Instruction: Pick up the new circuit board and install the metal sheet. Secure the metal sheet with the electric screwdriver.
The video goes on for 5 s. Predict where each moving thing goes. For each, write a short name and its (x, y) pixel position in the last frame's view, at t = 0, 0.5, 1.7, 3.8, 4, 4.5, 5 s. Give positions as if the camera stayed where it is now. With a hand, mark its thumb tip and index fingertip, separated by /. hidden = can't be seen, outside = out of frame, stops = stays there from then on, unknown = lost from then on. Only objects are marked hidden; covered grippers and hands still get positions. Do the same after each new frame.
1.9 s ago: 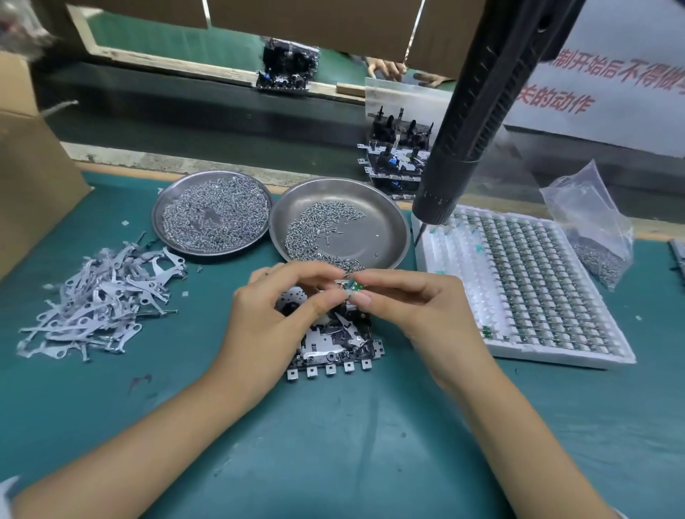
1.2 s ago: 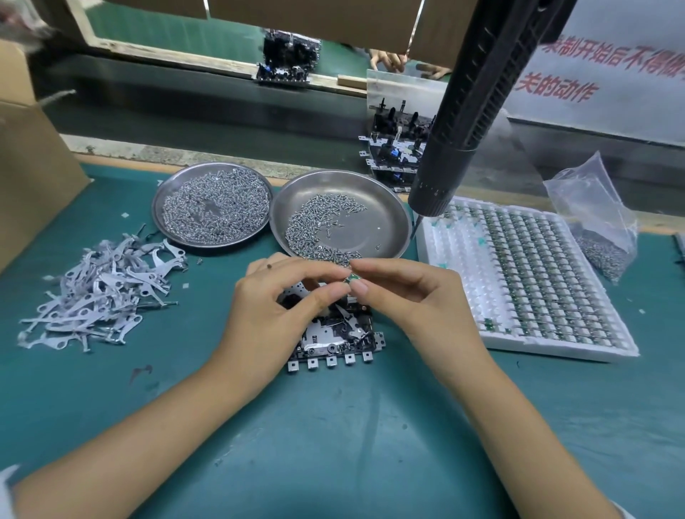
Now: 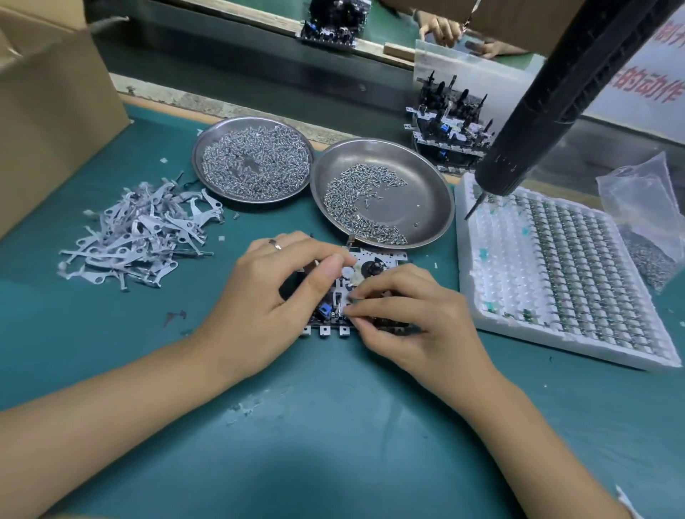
black and silver mechanism board: (348, 291) (348, 291) (348, 291) (348, 291) (348, 291) (348, 291) (380, 351)
black electric screwdriver: (567, 80) (567, 80) (609, 68) (580, 150) (547, 121) outside outside
left hand: (343, 257)/(362, 257) (355, 324)/(360, 284) (354, 324)/(368, 301) (352, 321)/(363, 300) (351, 321)/(362, 300) (356, 276)/(361, 252) (298, 211)/(321, 200)
right hand: (353, 316)/(345, 308) (355, 320)/(348, 303) (446, 147)/(485, 134) (454, 173)/(501, 147) (433, 169)/(457, 157) (473, 249)/(499, 221) (329, 413)/(340, 401)

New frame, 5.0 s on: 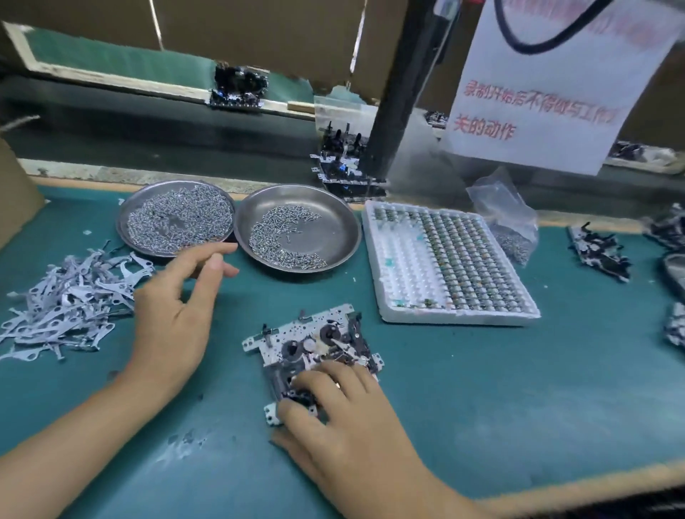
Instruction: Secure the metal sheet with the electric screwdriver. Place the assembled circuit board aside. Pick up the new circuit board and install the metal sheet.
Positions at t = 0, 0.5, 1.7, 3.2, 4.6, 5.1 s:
black and silver mechanism board: (314, 358) (587, 375) (623, 293) hidden hidden hidden
black and silver mechanism board: (345, 158) (345, 158) (372, 169) (256, 326) stops
flat gray metal sheet lever: hidden hidden hidden (108, 286) (278, 317) (274, 315)
left hand: (218, 256)/(237, 244) (225, 261)/(246, 251) (325, 154)/(325, 148) (94, 285)/(101, 285) (282, 295)/(292, 279) (269, 315)/(275, 295)
right hand: (277, 422)/(285, 409) (573, 413)/(555, 386) (326, 280)/(330, 234) (272, 352)/(270, 293) (289, 302)/(270, 288) (296, 303)/(277, 291)

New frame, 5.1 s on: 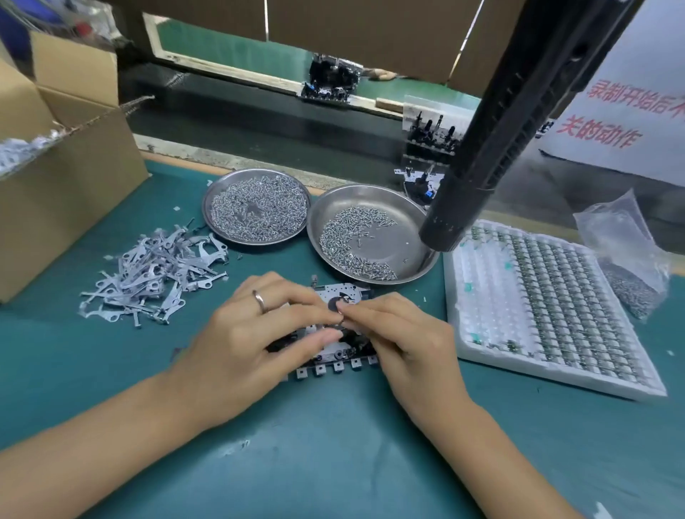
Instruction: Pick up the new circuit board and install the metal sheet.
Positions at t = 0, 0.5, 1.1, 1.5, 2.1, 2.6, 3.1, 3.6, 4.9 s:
flat gray metal sheet lever: (337, 326) (330, 334) (324, 340) (326, 341) (327, 342) (332, 341) (321, 343) (328, 343) (327, 337)
left hand: (333, 328)/(342, 306) (331, 338)/(335, 324) (325, 345)/(326, 332) (320, 345)/(320, 335) (322, 347)/(317, 336) (326, 349)/(328, 334) (318, 307)/(320, 305) (330, 350)/(330, 336) (299, 243)/(305, 238)
right hand: (361, 316)/(343, 300) (347, 321)/(336, 308) (337, 349)/(329, 321) (348, 338)/(345, 339) (346, 337)/(344, 339) (361, 323)/(354, 319) (357, 323)/(351, 319) (340, 347)/(336, 342) (376, 301)/(368, 309)

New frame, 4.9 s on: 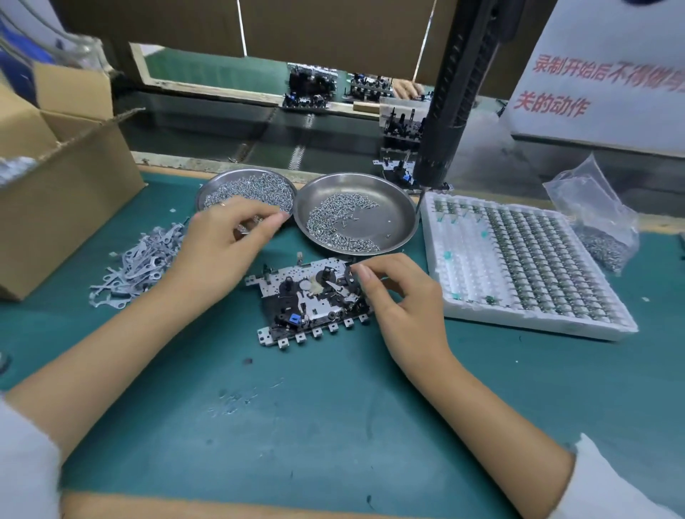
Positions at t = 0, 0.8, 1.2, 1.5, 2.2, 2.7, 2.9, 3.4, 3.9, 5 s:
left hand: (284, 222)/(290, 219) (248, 211)/(252, 194) (265, 205)/(266, 189) (276, 206)/(275, 191) (246, 201)/(248, 189) (253, 214)/(257, 194) (251, 215)/(258, 200) (252, 217)/(260, 206) (245, 206)/(250, 190) (299, 212)/(302, 187)
right hand: (359, 269)/(352, 276) (354, 273)/(347, 279) (364, 231)/(357, 210) (367, 238)/(365, 241) (365, 228)/(357, 223) (365, 228)/(356, 223) (368, 229)/(358, 222) (370, 231)/(360, 224) (367, 232)/(358, 226) (344, 217)/(344, 205)

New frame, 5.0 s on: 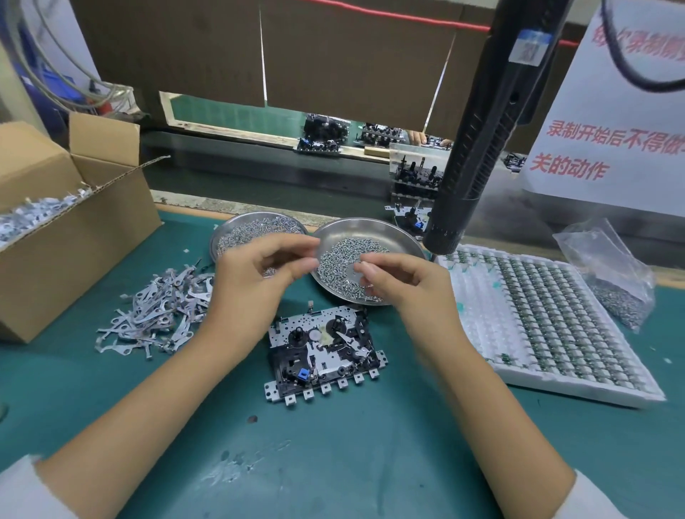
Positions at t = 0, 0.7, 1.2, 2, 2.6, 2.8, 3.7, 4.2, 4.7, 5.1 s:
small green and silver component: hidden hidden hidden hidden (534, 345) (548, 330) (397, 303) (370, 296) stops
left hand: (313, 262)/(318, 240) (336, 272)/(332, 247) (348, 285)/(346, 259) (318, 263)/(326, 254) (334, 278)/(337, 262) (343, 284)/(347, 267) (362, 302)/(370, 286) (364, 304)/(371, 288) (369, 309)/(376, 295) (368, 306)/(376, 292)
right hand: (358, 268)/(358, 258) (341, 272)/(323, 262) (341, 285)/(328, 267) (547, 358)/(527, 343) (572, 372)/(529, 342) (573, 353)/(537, 329) (401, 312)/(398, 288) (383, 309)/(375, 283) (380, 303)/(369, 290) (380, 302)/(370, 289)

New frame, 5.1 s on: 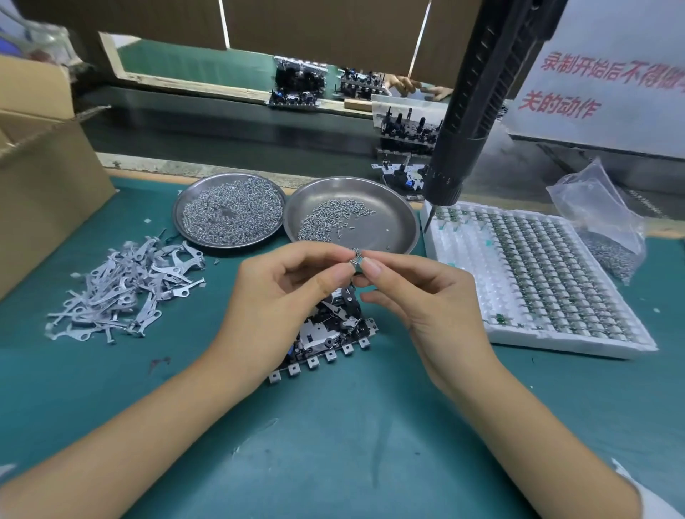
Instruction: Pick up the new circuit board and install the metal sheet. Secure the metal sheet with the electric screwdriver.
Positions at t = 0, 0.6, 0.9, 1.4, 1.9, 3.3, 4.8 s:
black electric screwdriver: (482, 80) (482, 80) (482, 80) (482, 80) (482, 80) (411, 126) (414, 131)
small green and silver component: (356, 262) (350, 271) (332, 294) (311, 338) stops
left hand: (354, 271)/(363, 255) (353, 273)/(351, 236) (337, 292)/(336, 255) (294, 286)/(308, 293) (320, 356)/(315, 321) (324, 353)/(317, 331) (319, 353)/(321, 331)
right hand: (368, 266)/(355, 252) (359, 278)/(345, 263) (338, 302)/(329, 281) (315, 343)/(310, 336) (319, 346)/(310, 331) (318, 209)/(345, 201) (330, 210)/(356, 201)

